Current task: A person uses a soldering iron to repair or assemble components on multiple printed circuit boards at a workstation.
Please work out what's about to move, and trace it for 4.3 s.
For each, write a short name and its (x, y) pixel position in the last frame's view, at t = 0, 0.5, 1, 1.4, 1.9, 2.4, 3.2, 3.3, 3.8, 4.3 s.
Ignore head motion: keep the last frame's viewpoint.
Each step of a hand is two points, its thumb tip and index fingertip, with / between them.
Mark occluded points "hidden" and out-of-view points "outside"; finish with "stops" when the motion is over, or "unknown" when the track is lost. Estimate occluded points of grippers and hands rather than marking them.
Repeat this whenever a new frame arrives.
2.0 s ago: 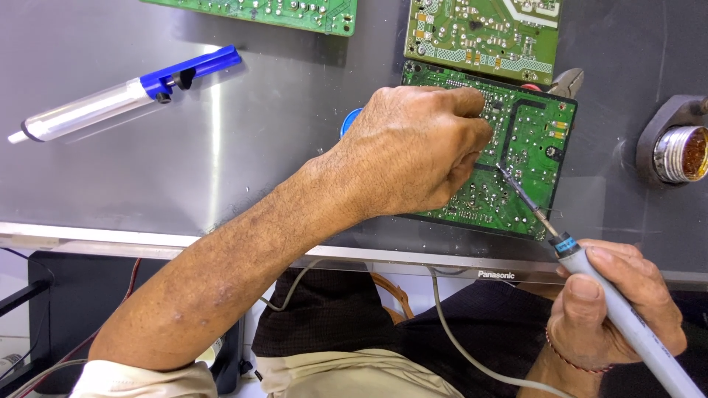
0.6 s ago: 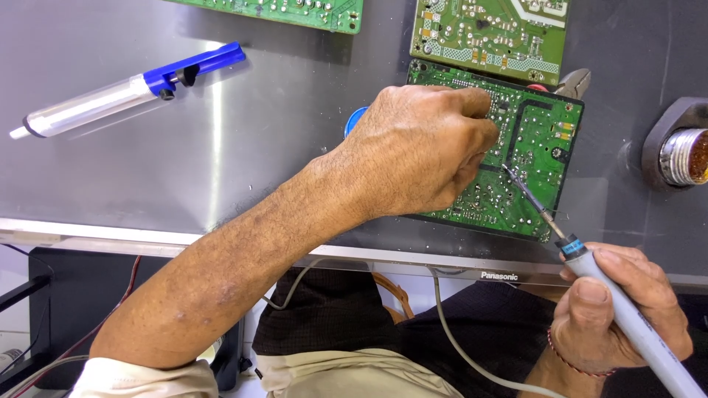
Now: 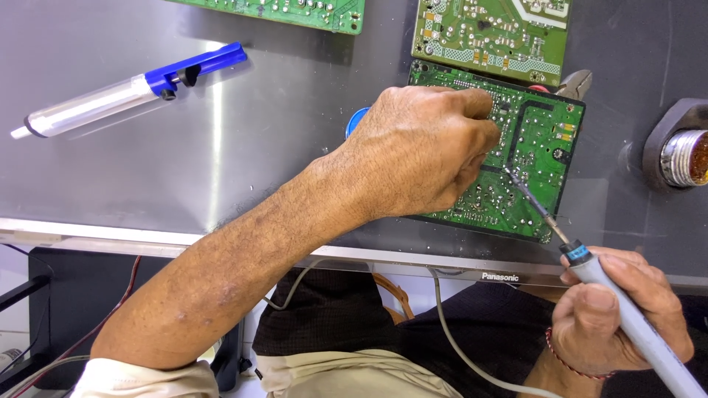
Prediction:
grey-handled soldering iron: (584, 265) (582, 263) (618, 277) (641, 257) (640, 261) (625, 256) (616, 255) (615, 254) (613, 254) (608, 254)
thin solder wire: hidden hidden (497, 156) (499, 145) (526, 147) (520, 154) stops
left hand: (464, 154)/(458, 159) (462, 153)/(458, 160) (478, 147)/(465, 158) (479, 133)/(478, 150) (492, 130)/(487, 150) (494, 146)/(487, 153) (496, 150)/(494, 151) (498, 150)/(498, 148) (494, 148)/(488, 153) (493, 149)/(490, 156)
right hand: (597, 284)/(608, 267) (592, 278)/(603, 265) (646, 295)/(648, 284) (678, 277)/(670, 266) (672, 278)/(668, 268) (651, 276)/(657, 269) (641, 270)/(651, 265) (639, 266)/(650, 263) (638, 267)/(653, 264) (630, 268)/(644, 262)

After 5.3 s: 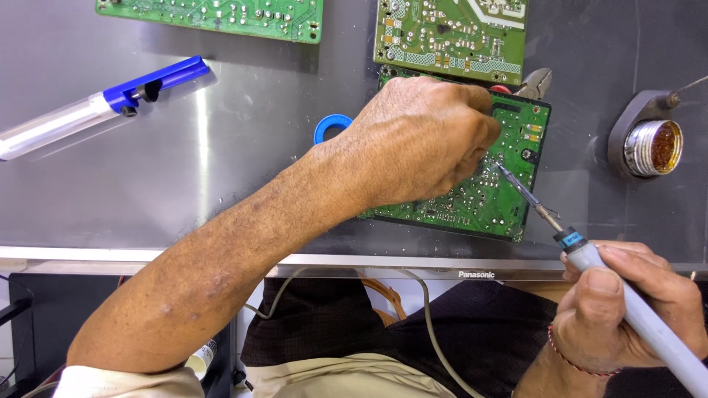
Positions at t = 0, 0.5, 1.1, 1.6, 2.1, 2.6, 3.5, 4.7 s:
grey-handled soldering iron: (581, 252) (601, 246) (591, 239) (589, 240) (590, 242) (588, 245) (586, 246) (580, 249)
left hand: (458, 142)/(455, 158) (456, 129)/(455, 149) (451, 133)/(444, 160) (466, 134)/(451, 156) (454, 138)/(452, 163) (456, 138)/(448, 161) (475, 139)/(452, 155) (477, 136)/(455, 156)
right hand: (601, 268)/(614, 258) (632, 261)/(632, 258) (616, 250)/(621, 245) (615, 250)/(620, 246) (615, 253)/(622, 248) (614, 256)/(619, 252) (612, 258)/(616, 254) (600, 263)/(607, 254)

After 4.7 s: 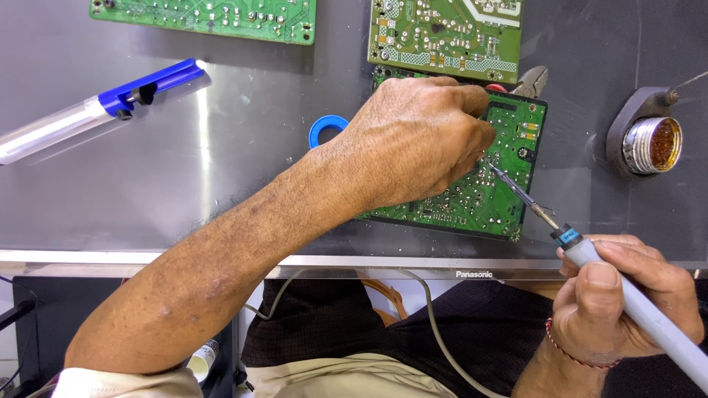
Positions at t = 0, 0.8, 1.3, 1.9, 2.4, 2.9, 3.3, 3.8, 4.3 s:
grey-handled soldering iron: (579, 249) (580, 249) (622, 245) (594, 244) (588, 248) (589, 235) (592, 233) (656, 272) (607, 261)
left hand: (473, 136)/(452, 155) (459, 134)/(456, 151) (454, 141)/(445, 157) (461, 154)/(445, 169) (460, 160)/(453, 174) (459, 158)/(454, 174) (459, 160)/(455, 167) (459, 140)/(467, 145) (447, 153)/(443, 165)
right hand: (598, 262)/(605, 253) (598, 262)/(612, 256) (661, 255)/(650, 259) (638, 253)/(623, 261) (626, 253)/(621, 262) (626, 236)/(622, 247) (624, 232)/(616, 235) (691, 281)/(643, 290) (645, 265)/(619, 279)

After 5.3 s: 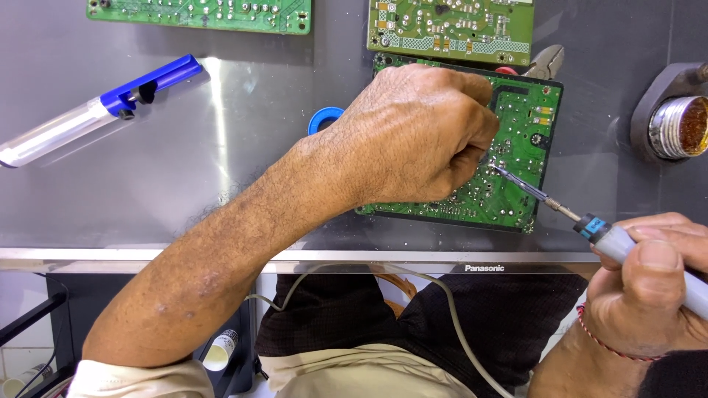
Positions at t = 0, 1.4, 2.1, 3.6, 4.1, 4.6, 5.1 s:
grey-handled soldering iron: (610, 238) (629, 246) (620, 229) (619, 222) (617, 227) stops
left hand: (454, 145)/(450, 158) (460, 145)/(453, 159) (455, 145)/(452, 155) (457, 149)/(457, 160) (458, 145)/(454, 155) (456, 143)/(454, 158) (465, 145)/(467, 155)
right hand: (649, 246)/(643, 251) (662, 255)/(653, 260) (663, 236)/(645, 246) (661, 227)/(653, 231) (653, 228)/(652, 230) (658, 232)/(655, 236) (657, 232)/(652, 236)

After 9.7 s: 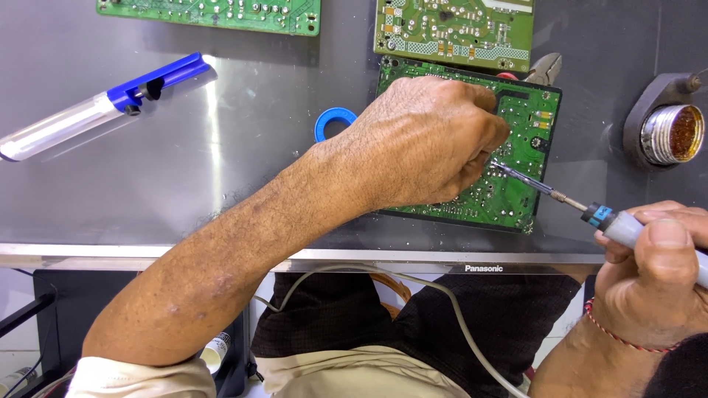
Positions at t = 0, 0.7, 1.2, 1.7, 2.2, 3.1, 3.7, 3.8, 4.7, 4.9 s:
grey-handled soldering iron: (619, 226) (622, 221) (622, 225) (645, 227) (632, 218) (641, 217) (639, 220) (639, 219) (622, 234) (630, 233)
thin solder wire: (491, 158) (489, 157) (491, 157) (494, 152) (495, 153) (503, 146) (501, 132) (511, 122) (488, 157) (482, 127)
left hand: (463, 149)/(463, 158) (462, 148)/(461, 160) (465, 149)/(462, 158) (463, 145)/(459, 158) (461, 147)/(459, 162) (496, 144)/(494, 143) (493, 133)/(487, 135) (511, 122)/(497, 120) (462, 155)/(457, 166) (508, 138)/(474, 120)
right hand: (659, 228)/(646, 235) (664, 223)/(653, 228) (665, 228)/(652, 237) (684, 230)/(665, 227) (665, 219)/(654, 230) (671, 223)/(657, 222) (671, 224)/(655, 225) (672, 224)/(653, 224) (649, 237)/(640, 246) (663, 234)/(645, 237)

